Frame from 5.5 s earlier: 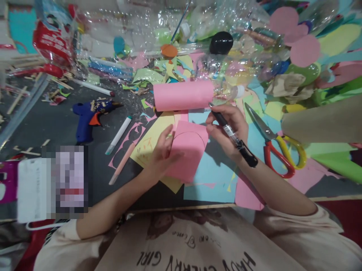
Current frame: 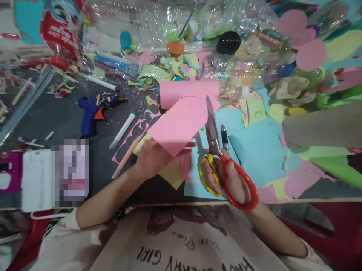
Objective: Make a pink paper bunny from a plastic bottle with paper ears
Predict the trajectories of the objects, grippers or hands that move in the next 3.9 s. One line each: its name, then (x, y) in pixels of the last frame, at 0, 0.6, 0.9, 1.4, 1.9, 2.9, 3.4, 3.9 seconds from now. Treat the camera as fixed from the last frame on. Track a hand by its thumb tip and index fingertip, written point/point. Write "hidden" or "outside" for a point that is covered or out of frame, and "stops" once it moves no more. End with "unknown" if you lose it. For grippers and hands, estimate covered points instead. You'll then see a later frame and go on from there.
pink paper ear piece: (178, 125) (177, 126) (176, 125) (173, 124) (155, 129) (151, 131) stops
red and yellow scissors: (215, 151) (213, 151) (215, 150) (215, 152) (195, 162) (198, 160) stops
left hand: (152, 130)/(186, 135) (178, 134)/(174, 145) (176, 135)/(174, 143) (165, 125)/(172, 141) (167, 135)/(173, 140) (168, 135)/(168, 154) (172, 136)/(169, 147) (174, 139)/(165, 155)
right hand: (230, 160)/(209, 162) (235, 166)/(206, 167) (235, 164)/(207, 163) (232, 168)/(205, 162) (202, 177)/(189, 173) (213, 174)/(190, 173) (207, 179)/(194, 179) (215, 174)/(191, 170)

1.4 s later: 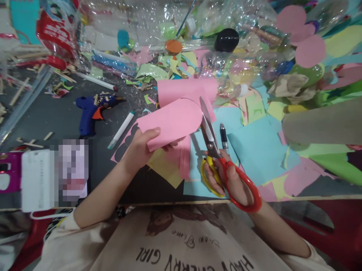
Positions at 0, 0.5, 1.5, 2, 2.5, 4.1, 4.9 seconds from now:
pink paper ear piece: (171, 123) (153, 128) (150, 131) (151, 130) (149, 131) hidden (148, 116)
red and yellow scissors: (214, 151) (193, 161) (196, 159) (196, 160) (196, 159) stops
left hand: (163, 124)/(170, 140) (166, 134)/(172, 139) (166, 134)/(167, 153) (170, 135)/(168, 147) (173, 138)/(164, 154) unknown
right hand: (230, 166)/(204, 161) (200, 176)/(188, 172) (211, 173)/(189, 172) (206, 177)/(193, 178) (213, 173)/(190, 169) (213, 176)/(201, 176) (210, 178)/(197, 173)

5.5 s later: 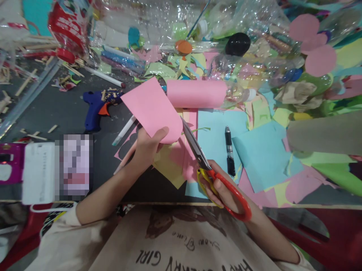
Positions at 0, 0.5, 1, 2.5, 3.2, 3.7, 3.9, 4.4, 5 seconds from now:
pink paper ear piece: (153, 110) (149, 107) (124, 104) (189, 140) (193, 140) (183, 139) (186, 140) (206, 151) (200, 140)
red and yellow scissors: (204, 163) (208, 161) hidden (258, 137) stops
left hand: (169, 127)/(160, 130) (166, 124)/(158, 127) (144, 111)/(141, 125) (189, 146)/(169, 156) (174, 137)/(177, 133) (174, 135)/(168, 110) (180, 136)/(173, 112) (198, 160)/(207, 145) (189, 145)/(193, 147)
right hand: (213, 180)/(198, 173) (231, 173)/(206, 177) unknown

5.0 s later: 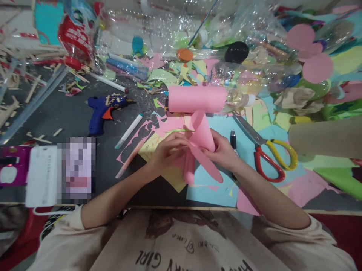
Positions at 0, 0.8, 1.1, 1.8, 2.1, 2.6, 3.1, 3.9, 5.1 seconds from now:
pink paper ear piece: (201, 143) (187, 131) (183, 130) (182, 131) (183, 133) (185, 138) (186, 140) (186, 140) (192, 137)
red and yellow scissors: (259, 141) (259, 141) (260, 141) (259, 141) (269, 146) (238, 153) (230, 151) hidden (229, 151)
left hand: (191, 149)/(194, 151) (183, 143)/(185, 130) (184, 143)/(182, 124) (181, 141)/(184, 127) (181, 143)/(184, 128) (183, 149)/(187, 128) (184, 153)/(191, 132) (182, 152)/(190, 132) (184, 146)/(190, 131)
right hand: (193, 149)/(192, 137) (237, 121)/(234, 128) (272, 151)/(268, 147) (264, 156)/(260, 141) (262, 156)/(267, 150) (239, 164)/(238, 151) (231, 163)/(229, 151) unknown

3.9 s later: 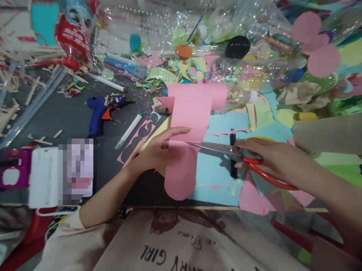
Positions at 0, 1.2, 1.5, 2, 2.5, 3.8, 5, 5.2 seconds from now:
pink paper ear piece: (187, 139) (192, 137) (195, 136) (198, 133) (195, 108) (189, 129) (203, 124) (201, 140)
red and yellow scissors: hidden (231, 149) (229, 149) (225, 150) (231, 149) (269, 139) stops
black pen: (233, 154) (233, 154) (233, 154) (233, 154) (233, 154) (231, 142) (245, 120) (245, 120)
left hand: (183, 151)/(191, 131) (185, 145)/(191, 130) (184, 150)/(192, 131) (180, 151)/(195, 132) (180, 144)/(188, 127) (171, 133)/(176, 132) (173, 134)/(172, 118) (181, 145)/(187, 132)

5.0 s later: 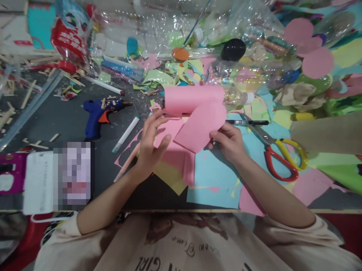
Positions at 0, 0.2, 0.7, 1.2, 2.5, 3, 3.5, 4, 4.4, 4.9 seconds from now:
pink paper ear piece: (200, 126) (198, 143) (181, 144) (178, 145) (170, 137) (169, 141) (169, 141) (169, 141) (169, 141) hidden
large light blue paper sheet: (215, 166) (215, 166) (215, 166) (215, 166) (215, 167) (217, 169) (215, 163) (216, 161) (211, 161) (176, 160)
left hand: (171, 136)/(170, 121) (178, 147)/(184, 134) (168, 138)/(179, 133) (175, 142)/(180, 133) (172, 147)/(183, 138) (182, 151)/(191, 148) (215, 155)/(212, 154) (205, 157)/(209, 156) (189, 164)/(196, 162) (128, 166)/(130, 160)
right hand: (208, 132)/(210, 137) (203, 138)/(208, 144) (201, 136)/(198, 136) (197, 141)/(192, 141) (198, 144)/(197, 148) (201, 148)/(204, 155) (214, 144)/(205, 139) (229, 156)/(232, 134) (236, 151)/(234, 132) (232, 153)/(234, 132)

